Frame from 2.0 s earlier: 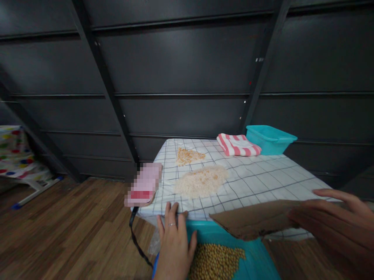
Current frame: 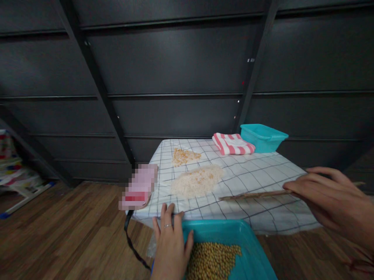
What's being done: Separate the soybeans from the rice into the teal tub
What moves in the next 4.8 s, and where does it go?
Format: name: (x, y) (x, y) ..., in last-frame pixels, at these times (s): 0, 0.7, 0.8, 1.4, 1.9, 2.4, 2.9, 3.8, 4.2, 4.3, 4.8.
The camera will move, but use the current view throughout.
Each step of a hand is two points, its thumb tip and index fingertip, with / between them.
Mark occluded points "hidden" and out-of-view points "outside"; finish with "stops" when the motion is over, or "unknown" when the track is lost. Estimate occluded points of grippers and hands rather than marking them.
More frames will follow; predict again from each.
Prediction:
brown cardboard strip: (278, 194) (255, 164) (257, 168) (259, 172) (260, 173) (265, 176) (264, 177) (274, 184) stops
right hand: (308, 193)/(284, 191) (269, 161)/(253, 160) (274, 163)/(256, 163) (280, 169)/(260, 167) (281, 170)/(261, 167) (286, 174)/(266, 172) (284, 175)/(265, 173) (303, 185)/(280, 183) stops

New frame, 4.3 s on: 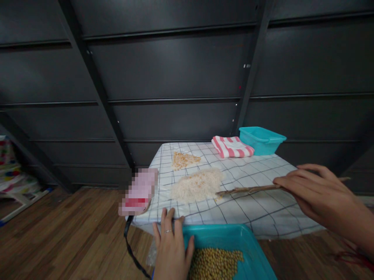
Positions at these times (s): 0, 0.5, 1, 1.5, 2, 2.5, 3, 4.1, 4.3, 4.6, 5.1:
brown cardboard strip: (271, 187) (272, 186) (268, 192) (269, 193) (268, 200) (267, 199) (265, 199) (272, 196) (268, 199) (274, 200) (279, 201)
right hand: (297, 189)/(273, 186) (297, 187)/(274, 185) (294, 191)/(269, 191) (298, 192)/(274, 193) (299, 198)/(273, 201) (301, 199)/(272, 199) (297, 200)/(270, 200) (305, 201)/(275, 200) (301, 200)/(273, 200) (305, 201)/(277, 203) (315, 209)/(286, 205)

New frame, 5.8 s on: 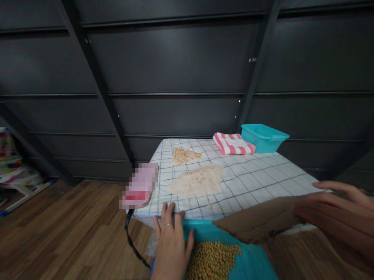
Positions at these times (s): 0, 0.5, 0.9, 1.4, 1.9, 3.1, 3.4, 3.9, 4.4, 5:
brown cardboard strip: (280, 215) (274, 198) (270, 194) (263, 199) (261, 196) (255, 201) (256, 204) (264, 201) (252, 208) (257, 203)
right hand: (316, 216)/(288, 214) (304, 203)/(277, 202) (301, 199)/(273, 197) (294, 202)/(267, 200) (289, 200)/(264, 199) (285, 201)/(262, 203) (288, 204)/(265, 209) (297, 204)/(272, 205) (278, 215)/(253, 214) (285, 203)/(261, 205)

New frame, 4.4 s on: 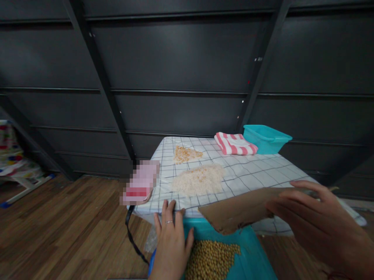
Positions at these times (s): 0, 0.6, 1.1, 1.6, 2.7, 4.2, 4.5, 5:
brown cardboard strip: (260, 205) (265, 201) (262, 186) (238, 145) (242, 166) (251, 182) (243, 183) (251, 185)
right hand: (288, 213)/(261, 212) (295, 202)/(269, 203) (287, 186)/(264, 186) (248, 142)/(232, 138) (259, 163)/(241, 162) (273, 180)/(255, 182) (264, 180)/(247, 184) (274, 183)/(258, 184)

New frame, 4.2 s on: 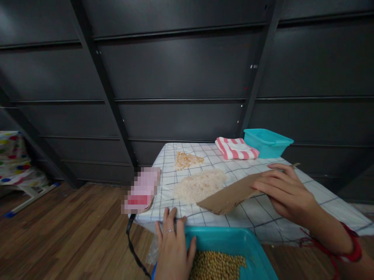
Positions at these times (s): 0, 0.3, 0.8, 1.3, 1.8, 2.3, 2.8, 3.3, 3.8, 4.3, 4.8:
brown cardboard strip: (245, 189) (238, 189) (246, 192) (250, 192) (255, 196) (258, 197) (267, 201) (243, 196) (230, 189) (238, 187) (241, 186)
right hand: (266, 186)/(249, 188) (258, 187)/(241, 190) (268, 189)/(252, 191) (270, 189)/(255, 189) (277, 194)/(262, 195) (280, 196)/(263, 196) (293, 200)/(275, 201) (262, 198)/(246, 200) (248, 191)/(234, 193) (258, 185)/(239, 186) (258, 185)/(240, 185)

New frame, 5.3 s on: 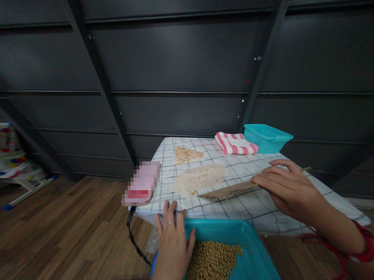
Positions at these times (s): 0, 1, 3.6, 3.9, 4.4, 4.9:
brown cardboard strip: (250, 185) (256, 189) (267, 207) (265, 201) (269, 192) (271, 191)
right hand: (270, 183)/(252, 184) (278, 188)/(256, 189) (301, 208)/(274, 209) (295, 205)/(268, 206) (291, 190)/(268, 188) (293, 189)/(271, 188)

